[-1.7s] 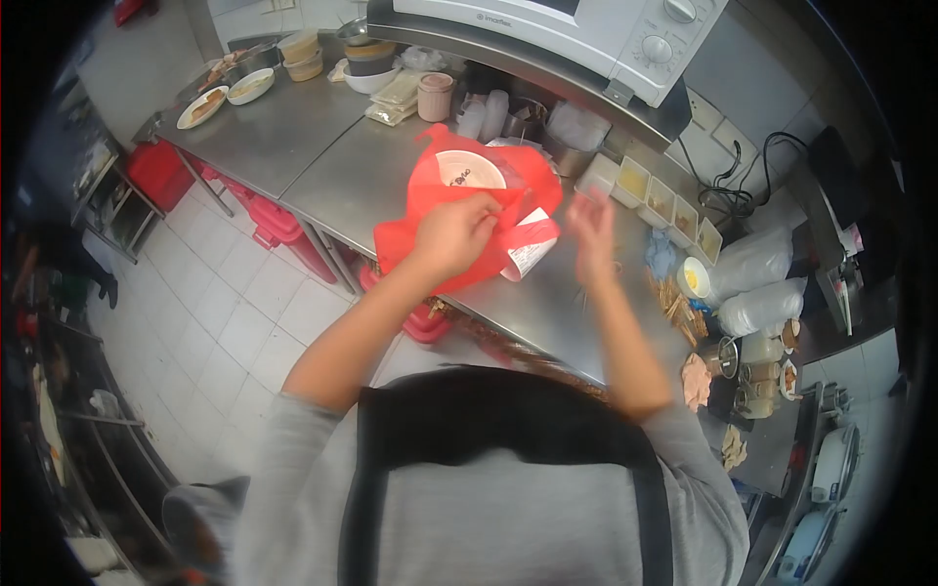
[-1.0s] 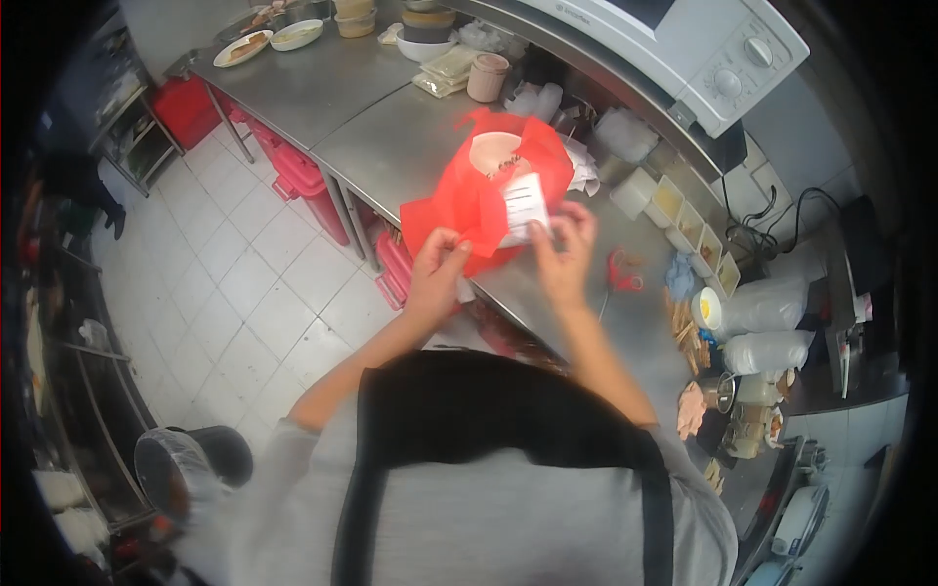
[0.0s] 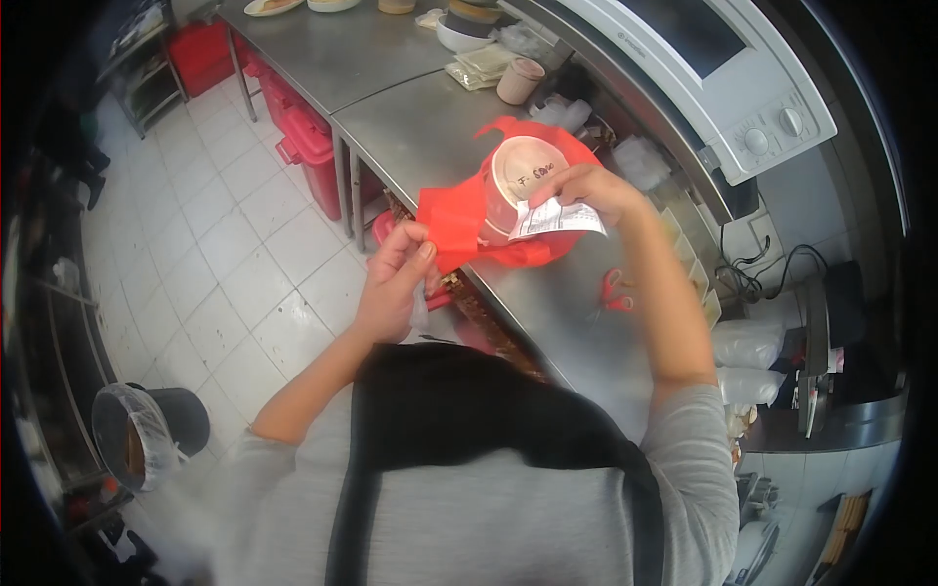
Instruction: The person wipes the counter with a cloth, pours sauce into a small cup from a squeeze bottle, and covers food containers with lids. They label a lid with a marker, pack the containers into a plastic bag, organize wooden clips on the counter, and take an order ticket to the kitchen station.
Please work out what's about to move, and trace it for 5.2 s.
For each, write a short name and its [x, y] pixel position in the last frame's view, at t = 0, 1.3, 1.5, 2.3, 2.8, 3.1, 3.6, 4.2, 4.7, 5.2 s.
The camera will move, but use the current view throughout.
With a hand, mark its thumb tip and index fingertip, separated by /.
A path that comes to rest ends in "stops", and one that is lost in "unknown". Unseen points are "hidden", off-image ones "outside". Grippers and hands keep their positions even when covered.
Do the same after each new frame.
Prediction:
red plastic bag with food container: [510, 205] [538, 208] [525, 198] [527, 192] [564, 232] [732, 465] outside [777, 524] [784, 454] [765, 429]
white printed receipt: [558, 220] [559, 224] [550, 222] [543, 214] [544, 232] [688, 478] outside [795, 514] [793, 442] [778, 414]
left hand: [430, 244]/[434, 245] [510, 228]/[509, 215] [534, 254]/[564, 239] [571, 130]/[597, 100] [640, 149]/[652, 107] [651, 322]/[650, 307] [598, 542]/[606, 536] [599, 478]/[596, 472] [563, 534]/[557, 531] [562, 570]/[563, 562]
right hand: [567, 205]/[536, 200] [601, 259]/[589, 226] [598, 259]/[594, 248] [614, 114]/[589, 101] [700, 200]/[697, 156] [808, 510]/[831, 466] outside [821, 530]/[819, 518] [817, 457]/[811, 445] [794, 430]/[793, 425]

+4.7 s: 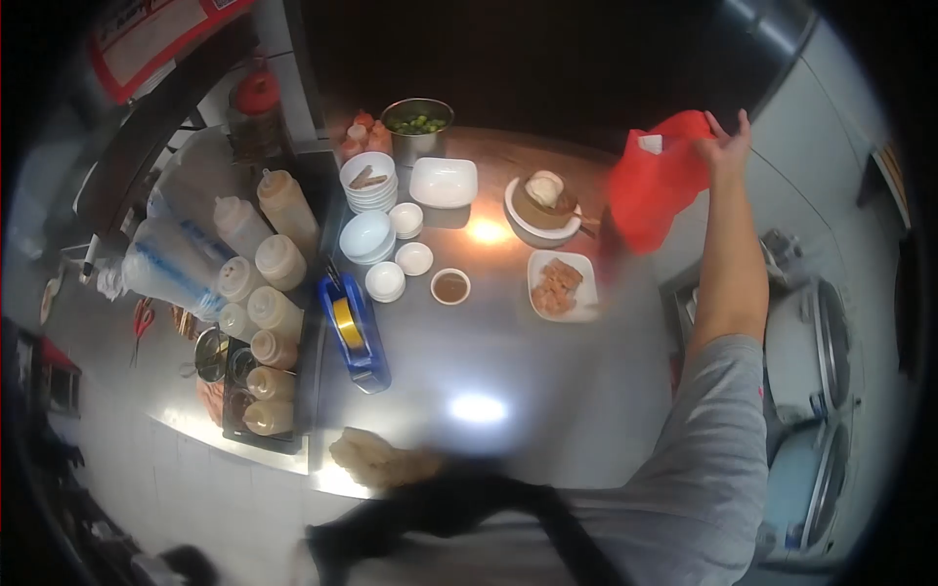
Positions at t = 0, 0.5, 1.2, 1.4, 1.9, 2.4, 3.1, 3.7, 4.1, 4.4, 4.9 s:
red plastic bag with food container: [657, 180] [632, 178] [626, 189] stops
white printed receipt: [651, 144] [626, 140] [620, 148] stops
small clear plastic packet: hidden hidden hidden hidden hidden hidden [152, 491] [631, 149] [644, 162] [642, 177] hidden
left hand: [313, 538]/[315, 535] [330, 582]/[330, 571] [241, 509]/[250, 508] [247, 536]/[245, 530] [226, 574]/[225, 568] [151, 522]/[150, 518] [184, 505]/[175, 485] [307, 511]/[298, 499] [325, 506]/[313, 500] [331, 549]/[316, 545] [339, 567]/[340, 562]
right hand: [741, 111]/[703, 109] [682, 132]/[674, 128] [776, 183]/[761, 175] unknown

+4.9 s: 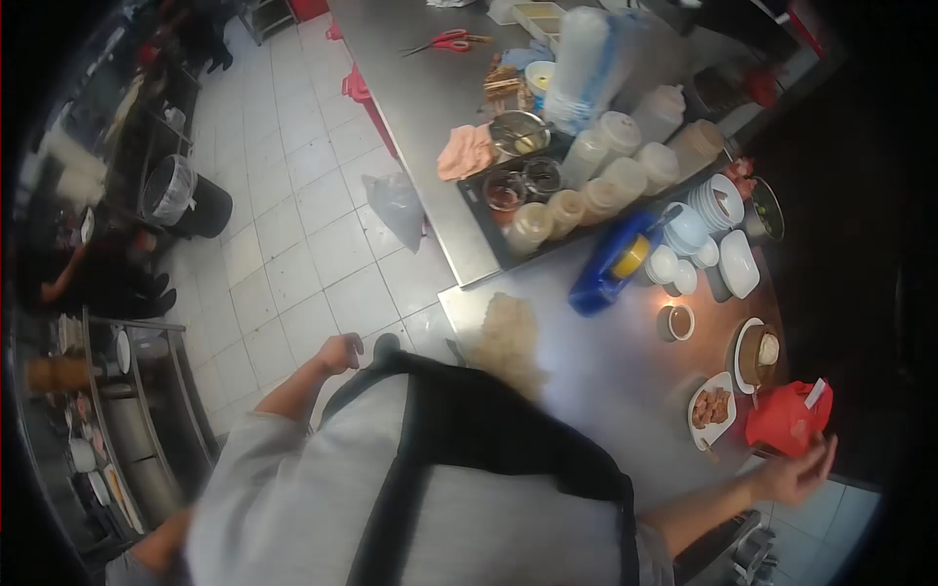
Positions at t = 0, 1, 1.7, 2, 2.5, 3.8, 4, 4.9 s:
red-handled scissors: [444, 42] [444, 42] [444, 42] [444, 42] [449, 40] [669, 185] [668, 198] [678, 183]
left hand: [349, 357]/[356, 355] [406, 205]/[416, 196] [392, 227]/[403, 223] [386, 212]/[397, 208] [439, 33]/[443, 23] [397, 46]/[400, 39] [378, 50]/[379, 43] [397, 49]/[402, 39]
right hand: [823, 447]/[831, 437] [468, 327]/[475, 301] [466, 334]/[478, 309] [463, 325]/[475, 304] [383, 167]/[393, 167] [640, 199]/[660, 165] [672, 223]/[678, 205] [693, 211]/[720, 188]

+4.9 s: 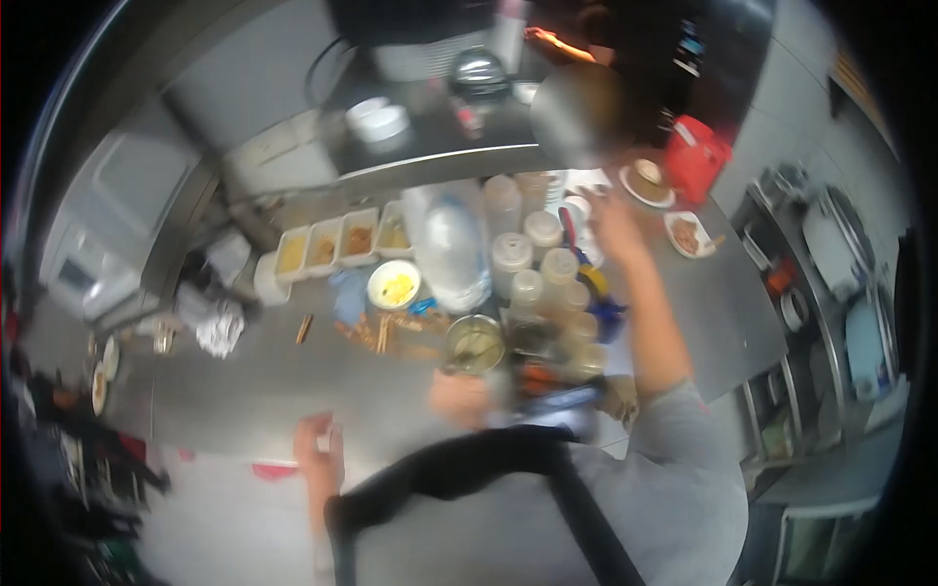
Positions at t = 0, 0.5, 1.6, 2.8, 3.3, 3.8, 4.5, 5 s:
bunch of wooden clips: [384, 334] [374, 333] [290, 370] [308, 375] [281, 386] [262, 372] [265, 361] [272, 357]
blue cloth: [349, 294] [349, 294] [349, 294] [276, 328] [308, 321] [331, 446] [306, 334] [376, 338]
left hand: [336, 429]/[328, 418] [420, 351]/[412, 327] [384, 354]/[389, 342] [364, 360]/[359, 337] [321, 379]/[315, 370] [296, 356]/[291, 342] [286, 368]/[280, 348] [244, 403]/[228, 386]
right hand: [595, 222]/[585, 189] [646, 310]/[647, 287] [629, 359]/[630, 347] [261, 317]/[255, 309] [306, 316]/[298, 313] [338, 439]/[328, 440] [308, 347]/[302, 338] [370, 352]/[360, 339]

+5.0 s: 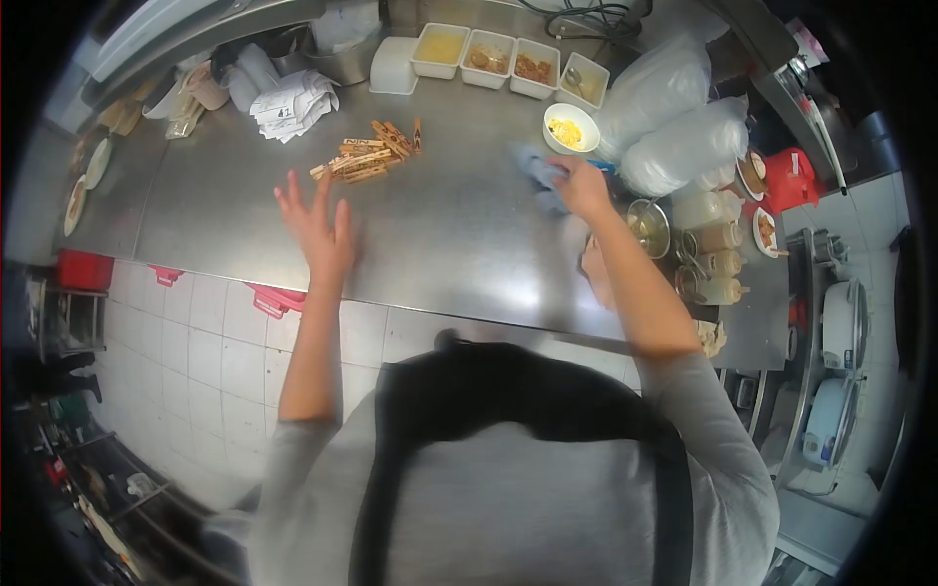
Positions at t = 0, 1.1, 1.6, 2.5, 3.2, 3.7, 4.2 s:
blue cloth: [541, 176] [466, 205] [507, 189] [409, 366] [584, 320] [516, 279] [691, 355]
peach cloth: [595, 271] [595, 271] [595, 271] [595, 271] [612, 276] [555, 170] [542, 230]
left hand: [345, 203]/[329, 171] [233, 324]/[202, 305] [300, 289]/[265, 259] [352, 259]/[330, 218] [599, 266]/[627, 249] [575, 190]/[592, 180] [572, 238]/[588, 235]
right hand: [546, 188]/[536, 170] [498, 204]/[493, 185] [510, 214]/[510, 196] [419, 360]/[407, 363] [600, 349]/[590, 331] [524, 329]/[507, 318] [688, 375]/[691, 363]

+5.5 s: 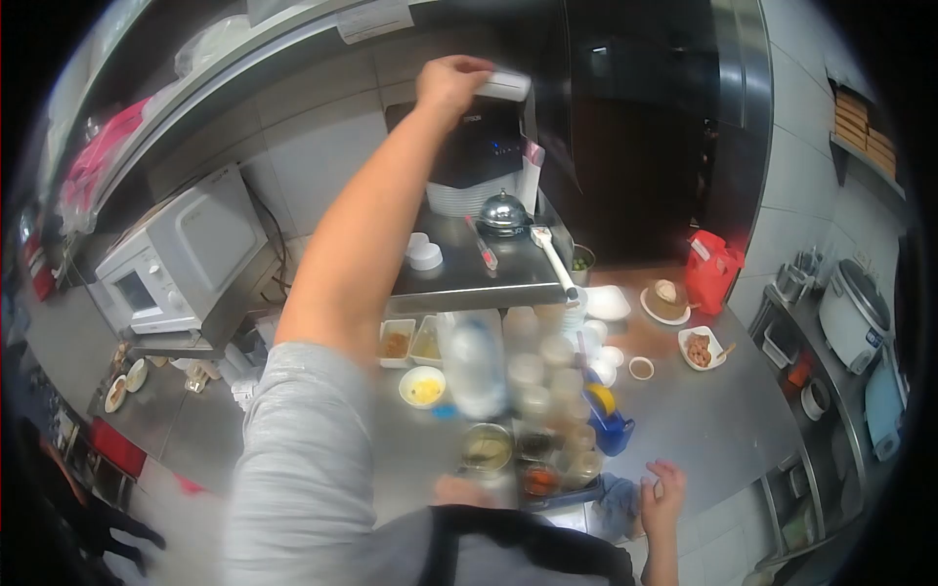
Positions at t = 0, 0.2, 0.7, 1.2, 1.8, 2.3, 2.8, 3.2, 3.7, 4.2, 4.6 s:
white order ticket: [503, 85] [597, 184] [546, 558] [495, 558] [275, 76] [309, 62] [308, 59] [298, 59] [283, 60] hidden hidden
white order ticket: hidden hidden hidden hidden [532, 512] [529, 516] [522, 514] [522, 519] [441, 536] [333, 568] outside
left hand: [487, 77]/[486, 68] [582, 176]/[605, 150] [461, 511]/[529, 516] [397, 528]/[460, 542] [244, 104]/[252, 81] [280, 96]/[303, 71] [276, 89]/[295, 52] [272, 62]/[230, 51] [409, 531]/[406, 517] outside/[322, 582] outside
right hand: [644, 487]/[651, 468] [644, 480]/[654, 441] [566, 512]/[587, 451] [501, 531]/[505, 524] [542, 503]/[542, 500] [544, 498]/[547, 499] [538, 502]/[541, 498] [539, 504]/[540, 501] [447, 511]/[437, 507] [342, 560]/[344, 555] outside

